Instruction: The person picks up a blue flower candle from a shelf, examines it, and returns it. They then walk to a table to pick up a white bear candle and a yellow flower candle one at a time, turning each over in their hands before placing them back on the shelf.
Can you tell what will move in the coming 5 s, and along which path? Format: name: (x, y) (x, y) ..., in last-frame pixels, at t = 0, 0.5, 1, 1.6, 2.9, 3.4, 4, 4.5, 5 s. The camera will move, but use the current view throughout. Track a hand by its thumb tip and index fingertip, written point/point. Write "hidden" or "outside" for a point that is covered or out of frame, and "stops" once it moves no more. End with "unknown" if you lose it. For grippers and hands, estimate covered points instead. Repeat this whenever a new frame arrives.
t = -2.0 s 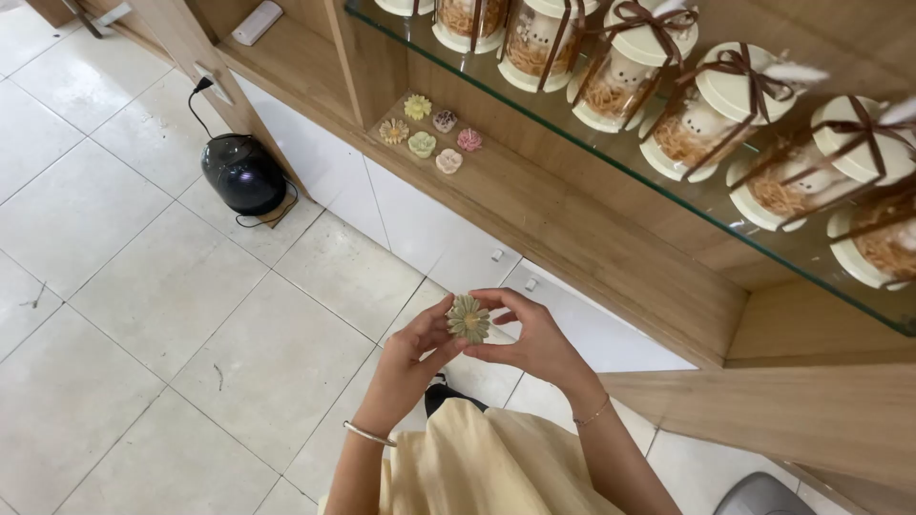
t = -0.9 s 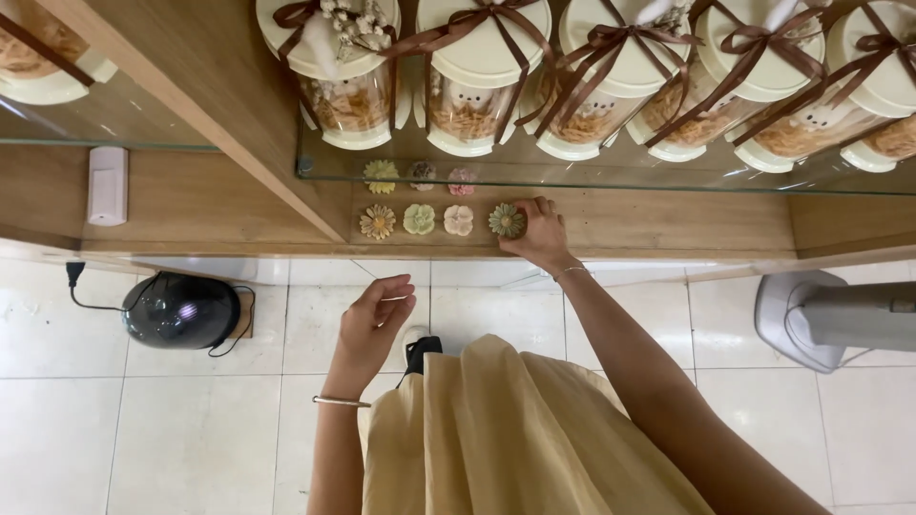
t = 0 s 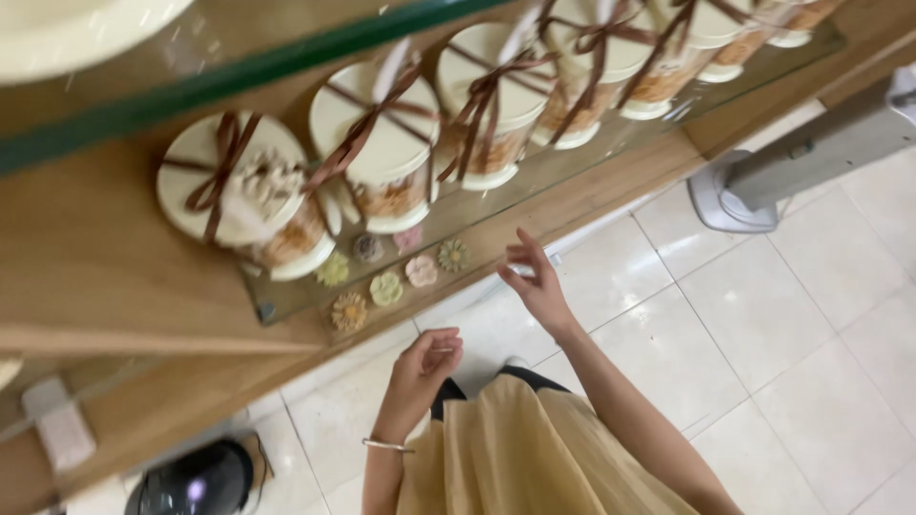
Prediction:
left hand: (457, 353)/(457, 334) (554, 316)/(558, 305) (809, 401)/(796, 388) outside outside outside outside outside outside
right hand: (500, 267)/(519, 229) (661, 339)/(679, 296) (879, 455)/(892, 422) outside outside outside outside outside outside

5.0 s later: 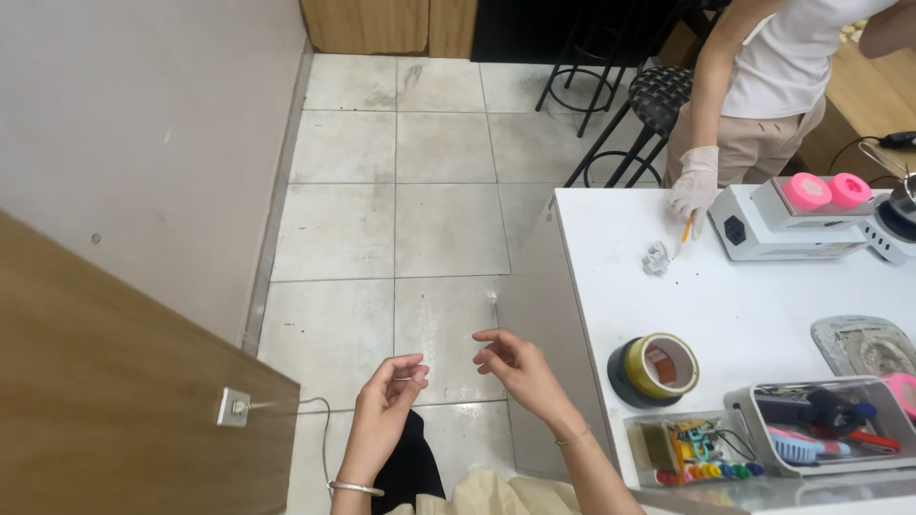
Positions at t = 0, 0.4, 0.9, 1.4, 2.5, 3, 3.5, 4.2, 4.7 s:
left hand: (419, 376)/(421, 360) (377, 196)/(384, 190) (406, 105)/(412, 103) (459, 25)/(464, 26) outside outside outside outside outside
right hand: (487, 353)/(474, 339) (442, 193)/(436, 184) (461, 116)/(457, 111) (502, 26)/(499, 22) outside outside outside outside outside

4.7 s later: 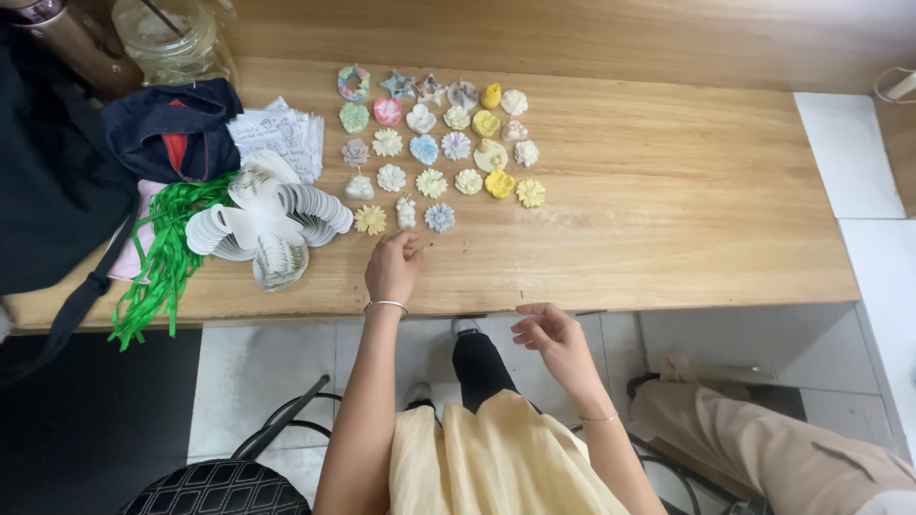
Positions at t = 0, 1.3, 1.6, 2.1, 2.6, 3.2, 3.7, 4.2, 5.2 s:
light blue daisy flower candle: (439, 217) (454, 206) (482, 200) (455, 204) (412, 269) outside outside outside outside
left hand: (424, 252)/(417, 240) (453, 207)/(441, 209) (482, 202)/(467, 204) (457, 221)/(426, 216) (447, 316)/(365, 299) outside outside outside outside
right hand: (529, 321)/(517, 311) (503, 211)/(488, 210) (500, 189)/(465, 196) (476, 171)/(440, 191) (432, 215)/(384, 253) outside outside outside outside

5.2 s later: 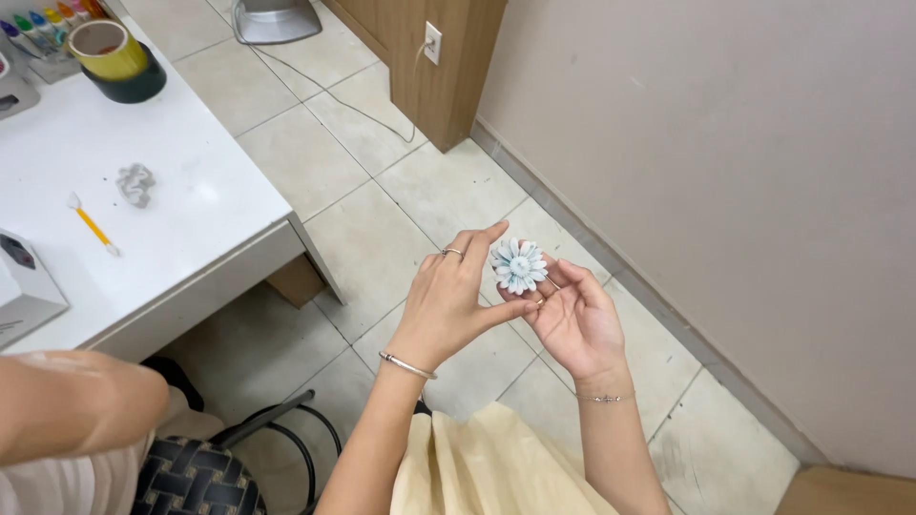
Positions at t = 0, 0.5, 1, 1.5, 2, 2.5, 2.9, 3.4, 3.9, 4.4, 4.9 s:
light blue daisy flower candle: (518, 266) (408, 120) outside outside outside outside outside outside outside outside outside
left hand: (533, 310)/(502, 225) (420, 139)/(384, 86) outside outside outside outside outside outside outside outside outside
right hand: (569, 264)/(533, 254) (453, 116)/(426, 114) outside outside outside outside outside outside outside outside outside

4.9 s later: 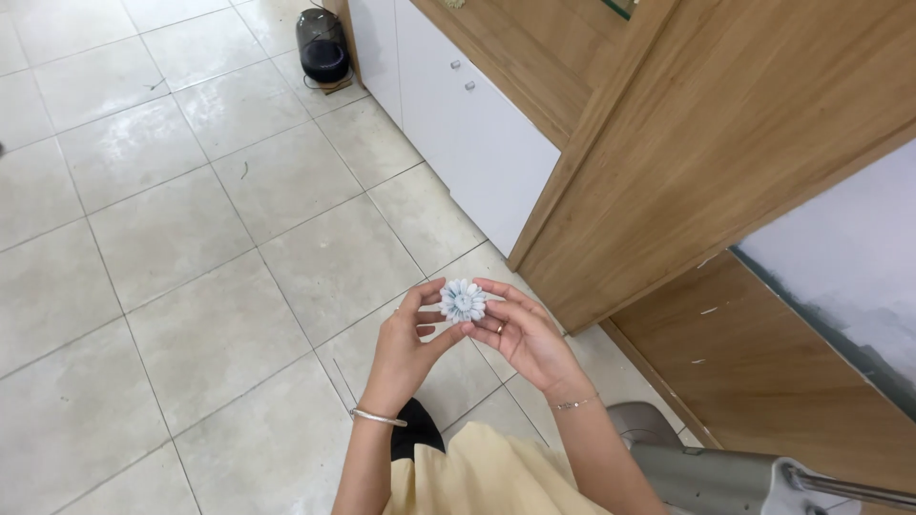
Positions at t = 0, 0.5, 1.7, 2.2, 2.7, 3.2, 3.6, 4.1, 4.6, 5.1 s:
light blue daisy flower candle: (462, 300) (380, 130) outside outside (474, 1) (475, 7) outside (477, 5) stops
left hand: (469, 326)/(442, 282) (375, 143)/(367, 118) outside outside (441, 17)/(459, 1) (442, 21)/(453, 11) (439, 20)/(457, 7) outside (419, 5)/(427, 11) (358, 76)/(369, 88)
right hand: (495, 303)/(474, 285) (410, 134)/(399, 127) outside outside (463, 3)/(479, 12) (462, 10)/(479, 13) outside (457, 47)/(467, 55) (413, 43)/(413, 51) (347, 96)/(356, 105)

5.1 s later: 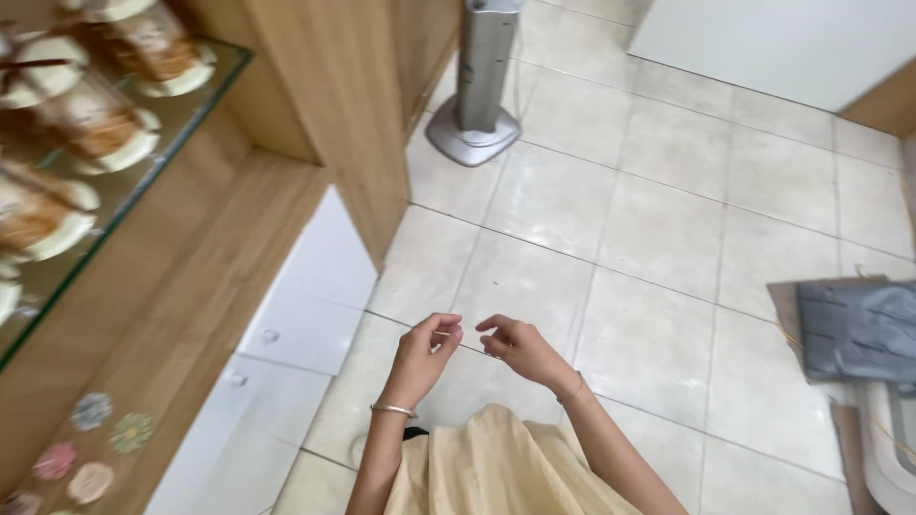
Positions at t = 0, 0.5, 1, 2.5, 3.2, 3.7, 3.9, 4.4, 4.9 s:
left hand: (460, 333)/(459, 319) (622, 278)/(619, 268) (678, 123)/(675, 116) outside outside outside outside outside outside
right hand: (484, 338)/(478, 332) (676, 275)/(666, 266) (757, 154)/(750, 149) outside outside outside outside outside outside

